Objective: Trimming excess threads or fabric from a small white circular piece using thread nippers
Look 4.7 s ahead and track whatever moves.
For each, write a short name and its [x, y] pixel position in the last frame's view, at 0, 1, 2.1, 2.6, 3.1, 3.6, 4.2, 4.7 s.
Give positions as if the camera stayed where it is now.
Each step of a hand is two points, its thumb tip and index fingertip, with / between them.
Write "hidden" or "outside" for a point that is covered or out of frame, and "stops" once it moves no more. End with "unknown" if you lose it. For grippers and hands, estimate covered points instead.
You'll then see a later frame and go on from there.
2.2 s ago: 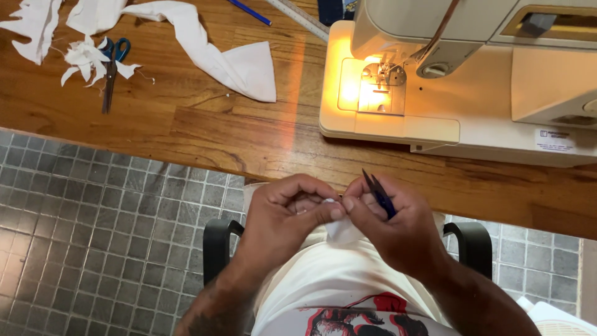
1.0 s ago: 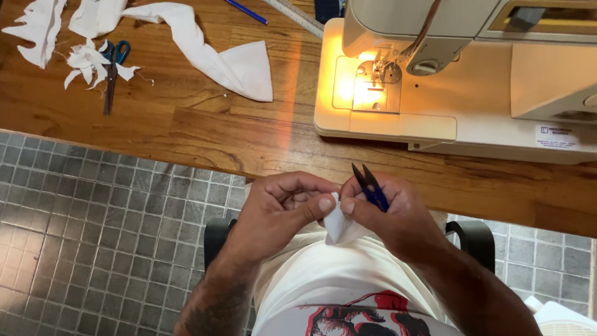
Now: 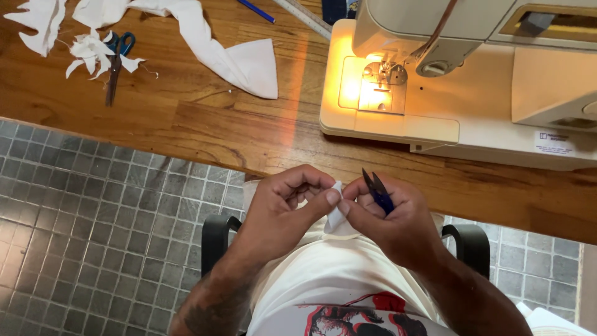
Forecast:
small white fabric piece: [336, 213] [324, 205] [334, 209] [331, 205] [330, 210] [327, 211] [332, 211] [334, 211]
blue thread nippers: [379, 192] [372, 198] [370, 188] [368, 192] [360, 200] [357, 217] [358, 206] [353, 199]
left hand: [339, 194]/[337, 187] [322, 176]/[320, 167] [316, 159]/[326, 161] [324, 166]/[321, 137] [323, 179]/[324, 171] [324, 186]/[326, 179] [331, 191]/[329, 178] [336, 191]/[331, 180]
right hand: [343, 210]/[345, 203] [336, 205]/[340, 198] [340, 185]/[345, 184] [337, 190]/[343, 188] [366, 207]/[354, 226] [358, 201]/[341, 234] [361, 200]/[346, 230] [355, 199]/[351, 227]

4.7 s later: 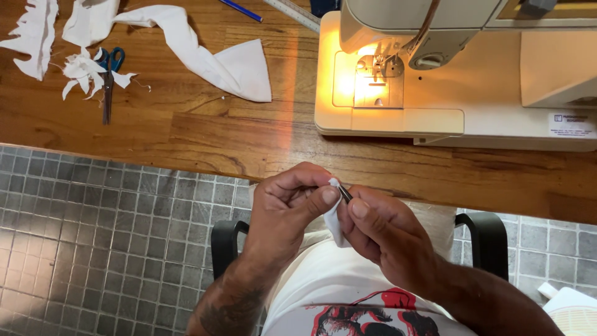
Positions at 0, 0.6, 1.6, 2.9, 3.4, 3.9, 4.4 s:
small white fabric piece: [334, 217] [334, 218] [326, 226] [329, 218] [331, 217] [331, 221] [334, 232]
blue thread nippers: [353, 203] [353, 205] [357, 218] [355, 208] [353, 208] [355, 213] [382, 199]
left hand: [335, 196]/[329, 185] [334, 197]/[331, 186] [329, 198]/[330, 191] [331, 189]/[335, 184] [331, 187]/[331, 182] [333, 191]/[330, 181] [326, 208]/[307, 197]
right hand: [354, 205]/[353, 232] [356, 206]/[353, 234] [353, 203]/[348, 236] [353, 196]/[346, 226] [350, 197]/[345, 227] [352, 198]/[346, 226] [345, 207]/[347, 197]

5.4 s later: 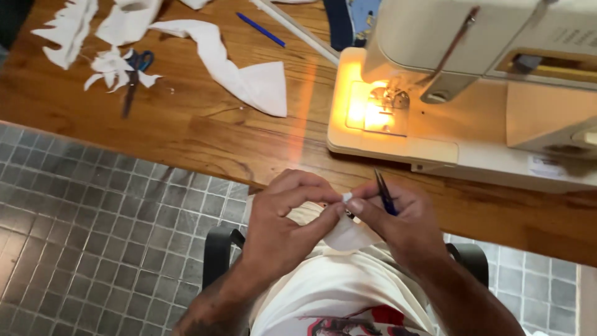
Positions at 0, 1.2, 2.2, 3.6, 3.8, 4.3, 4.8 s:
small white fabric piece: [348, 230] [345, 230] [346, 230] [331, 220] stops
blue thread nippers: [385, 195] [386, 196] [379, 190] [354, 217] stops
left hand: [342, 203]/[341, 200] [341, 197]/[338, 197] [346, 202]/[343, 207] [334, 190]/[328, 194] stops
right hand: [351, 203]/[353, 201] [350, 205]/[354, 197] [348, 207]/[349, 199] [359, 204]/[345, 229] [359, 203]/[348, 229] [355, 202]/[343, 226] [355, 199]/[343, 230]

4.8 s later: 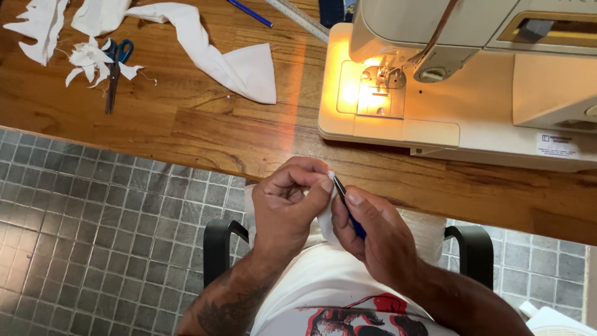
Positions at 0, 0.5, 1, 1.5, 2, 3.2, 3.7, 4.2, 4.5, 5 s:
small white fabric piece: [326, 215] [329, 216] [328, 218] [327, 218] [328, 220] [345, 228] [348, 233] [348, 231] [350, 227] [347, 224]
blue thread nippers: [349, 206] [347, 203] [349, 206] [349, 208] [349, 207] [400, 174] [392, 184] [397, 195] [394, 192] [398, 200]
left hand: [328, 182]/[322, 189] [328, 182]/[324, 189] [330, 183]/[325, 187] [328, 182]/[324, 186] [331, 183]/[326, 188] [349, 208]/[343, 192] [351, 208]/[347, 202] [342, 197]/[348, 207] [347, 197]/[351, 194] [348, 200]/[347, 188]
right hand: [351, 192]/[340, 224] [347, 193]/[346, 222] [351, 192]/[345, 221] [350, 194]/[342, 227] [350, 192]/[344, 225] [365, 180]/[363, 182] [361, 185]/[354, 189] [361, 198]/[360, 191] [360, 188]/[358, 182] [356, 195]/[361, 185]

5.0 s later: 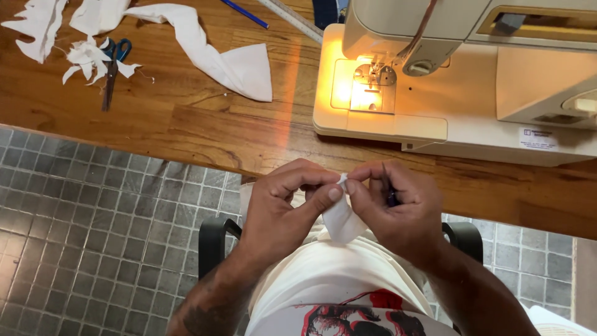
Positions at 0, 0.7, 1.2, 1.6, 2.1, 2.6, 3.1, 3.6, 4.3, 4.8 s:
small white fabric piece: [341, 213] [338, 207] [341, 209] [345, 205] [340, 202] [336, 201] [332, 201] [324, 204] stops
blue thread nippers: [390, 189] [387, 171] [391, 182] [398, 169] [401, 169] [393, 181] [391, 180] [366, 182] [360, 181] [356, 179]
left hand: [342, 188]/[341, 177] [338, 185]/[332, 170] [337, 189]/[335, 178] [343, 184]/[336, 169] [333, 175]/[336, 173] [339, 175]/[334, 159] [331, 173]/[334, 170] [315, 163]/[324, 163] [337, 172]/[335, 159] [327, 167]/[329, 157]
right hand: [350, 185]/[355, 176] [347, 182]/[355, 178] [367, 163]/[371, 182] [355, 180]/[357, 171] [352, 175]/[356, 159] [350, 175]/[349, 164] [358, 182]/[368, 155] [362, 189]/[362, 167] [355, 186]/[350, 162] [355, 187]/[352, 163]

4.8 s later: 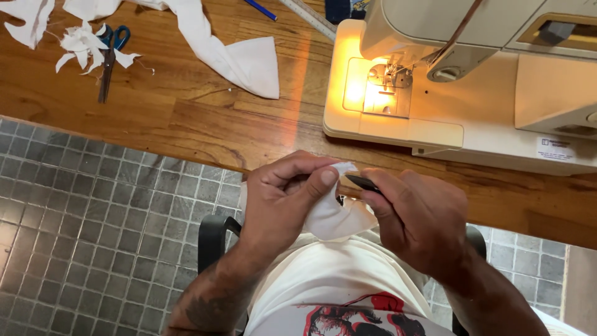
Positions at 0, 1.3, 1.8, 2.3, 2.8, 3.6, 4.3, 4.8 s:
small white fabric piece: [334, 207] [338, 210] [339, 212] [326, 204] [329, 201] [328, 206] [344, 216] [355, 210]
blue thread nippers: [368, 185] [420, 177] [389, 187] [384, 175] [367, 192] [376, 210] [390, 186] [398, 173]
left hand: [337, 171]/[338, 160] [338, 185]/[338, 179] [344, 192]/[338, 191] [319, 170]/[306, 164] [326, 177]/[319, 161] [326, 193]/[319, 156] [342, 192]/[338, 162] [352, 199]/[348, 182]
right hand: [366, 194]/[364, 168] [411, 175]/[410, 155] [358, 189]/[363, 190] [368, 175]/[352, 188] [337, 195]/[344, 199] [337, 215]/[343, 202] [352, 189]/[359, 193] [360, 179]/[369, 182]

